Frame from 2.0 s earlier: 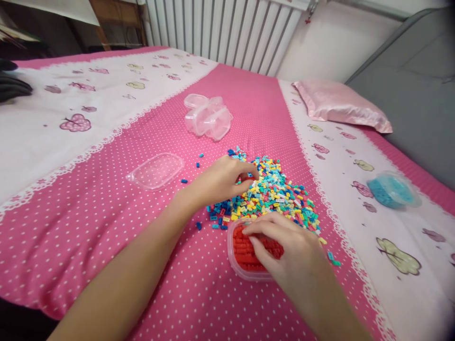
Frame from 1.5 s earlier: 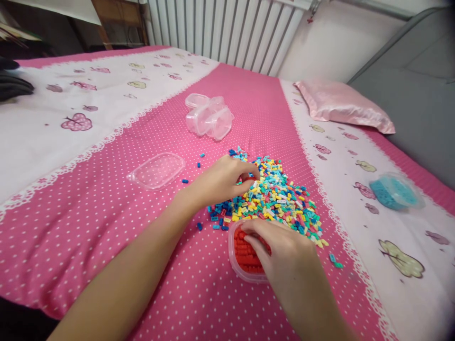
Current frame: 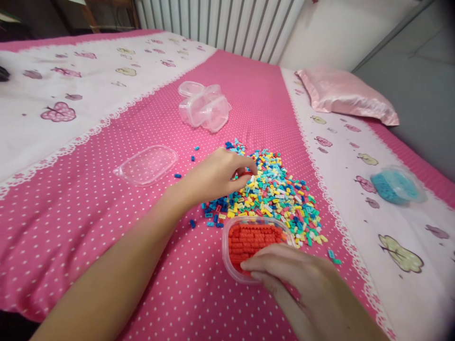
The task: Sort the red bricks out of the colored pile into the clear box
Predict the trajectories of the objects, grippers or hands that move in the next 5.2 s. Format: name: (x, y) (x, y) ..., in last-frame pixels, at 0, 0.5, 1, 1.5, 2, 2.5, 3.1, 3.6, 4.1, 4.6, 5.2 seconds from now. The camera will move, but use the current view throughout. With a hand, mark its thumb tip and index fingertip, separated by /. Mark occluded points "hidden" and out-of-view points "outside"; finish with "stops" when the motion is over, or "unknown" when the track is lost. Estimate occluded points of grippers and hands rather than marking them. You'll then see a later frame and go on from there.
short stack of red bricks: (243, 171) (243, 172) (243, 171) (243, 171) (242, 171) (244, 171) (260, 185) (263, 181) (259, 185) (270, 190) (272, 189)
small red brick: hidden hidden hidden hidden hidden hidden hidden hidden (316, 195) (285, 191) (276, 191)
left hand: (246, 177)/(256, 178) (245, 176)/(255, 178) (245, 176)/(255, 178) (246, 176)/(255, 178) (244, 176)/(255, 177) (253, 174)/(254, 175) (266, 196)/(264, 189) (263, 183)/(274, 178) (265, 187)/(265, 188) (274, 193)/(278, 192) (276, 192)/(272, 191)
right hand: (261, 269)/(239, 276) (258, 270)/(243, 283) (251, 267)/(241, 282) (264, 260)/(250, 269) (265, 263)/(252, 274) (335, 170)/(326, 173) (308, 197)/(307, 197) (310, 200)/(305, 199) (316, 197)/(314, 199) (287, 193)/(286, 190) (275, 194)/(276, 190)

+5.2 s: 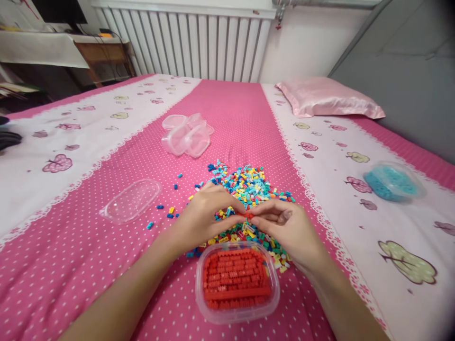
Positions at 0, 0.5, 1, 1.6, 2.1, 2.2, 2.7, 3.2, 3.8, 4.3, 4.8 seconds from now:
short stack of red bricks: (243, 215) (244, 215) (244, 216) (246, 219) (246, 220) (247, 220) (246, 220) (230, 196) (242, 210) (242, 212) (242, 215)
left hand: (247, 218)/(244, 217) (246, 218)/(244, 218) (248, 219)/(246, 219) (250, 225)/(250, 223) (250, 224)/(249, 223) (249, 223)/(249, 222) (250, 222)/(250, 222) (228, 196)/(240, 188) (233, 209)/(249, 213) (239, 214)/(249, 216) (243, 220)/(247, 217)
right hand: (247, 220)/(250, 214) (249, 218)/(255, 206) (253, 219)/(265, 205) (252, 220)/(267, 204) (254, 220)/(269, 202) (254, 221)/(269, 202) (254, 222)/(267, 204) (345, 177)/(347, 169) (292, 197)/(285, 193) (290, 197)/(286, 198) (286, 200)/(283, 200)

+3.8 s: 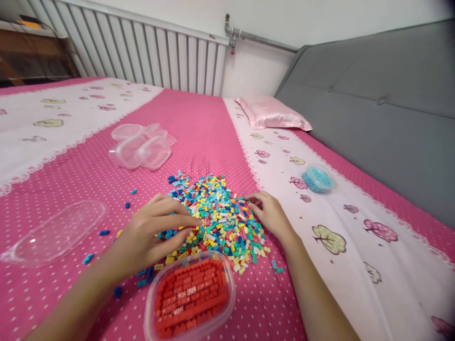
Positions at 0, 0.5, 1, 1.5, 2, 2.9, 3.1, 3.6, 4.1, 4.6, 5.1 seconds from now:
short stack of red bricks: (196, 225) (197, 228) (199, 231) (198, 228) (201, 231) (199, 233) (200, 233) (200, 233) (197, 233) stops
small red brick: hidden hidden hidden (242, 202) (212, 228) (207, 232) stops
left hand: (188, 226)/(203, 227) (195, 230)/(205, 230) (199, 235)/(203, 231) (198, 233)/(203, 231) (204, 234)/(206, 232) (204, 236)/(205, 236) (204, 235)/(204, 236) (204, 236)/(204, 237) (204, 234)/(206, 232) (204, 236)/(205, 236) (205, 239)/(207, 239)
right hand: (250, 203)/(245, 200) (248, 203)/(245, 205) (246, 206)/(243, 207) (244, 203)/(244, 201) (210, 231)/(219, 219) (208, 233)/(220, 219) (208, 233)/(220, 219) (207, 234)/(220, 218) (205, 234)/(223, 220) (209, 235)/(224, 219) (210, 238)/(218, 223)

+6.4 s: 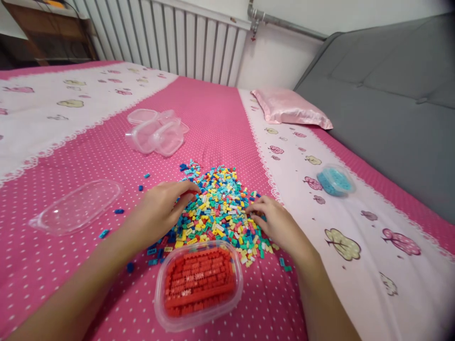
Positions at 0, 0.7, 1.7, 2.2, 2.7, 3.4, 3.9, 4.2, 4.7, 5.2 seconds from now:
right hand: (253, 216)/(244, 215) (251, 218)/(246, 218) (242, 222)/(240, 217) (193, 304)/(186, 312) (200, 314)/(190, 315) (202, 309)/(191, 320) (204, 312)/(193, 315) (199, 318)/(184, 328) (201, 318)/(182, 329) (204, 310)/(185, 320)

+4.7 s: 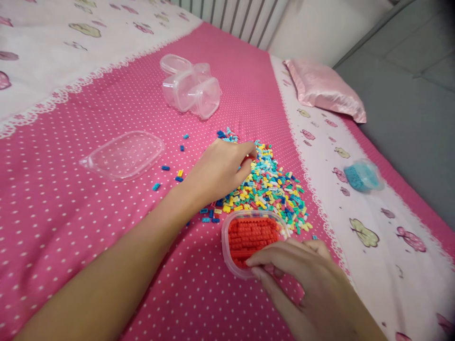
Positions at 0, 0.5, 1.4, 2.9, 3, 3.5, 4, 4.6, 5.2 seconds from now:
right hand: (261, 266)/(247, 271) (265, 260)/(248, 265) (267, 254)/(247, 258) (259, 246)/(241, 270) (265, 245)/(244, 266) (264, 246)/(244, 266) (262, 247)/(240, 265) (278, 243)/(253, 260) (270, 247)/(246, 264)

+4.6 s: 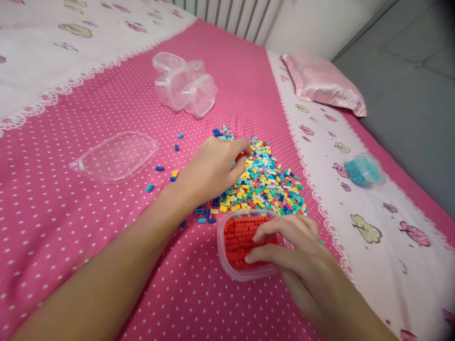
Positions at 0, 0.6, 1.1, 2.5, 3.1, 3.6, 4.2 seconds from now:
short stack of red bricks: hidden hidden hidden (249, 158) (249, 159) (248, 162) (252, 167)
left hand: (243, 159)/(251, 158) (243, 159)/(250, 157) (243, 158)/(251, 158) (256, 166)/(251, 161) (258, 165)/(252, 163) (254, 166)/(249, 165) (258, 171)/(256, 172)
right hand: (275, 243)/(250, 262) (267, 247)/(243, 266) (272, 247)/(255, 272) (296, 196)/(287, 192) (291, 206)/(298, 203) (299, 195)/(289, 196) (297, 189)/(293, 190)

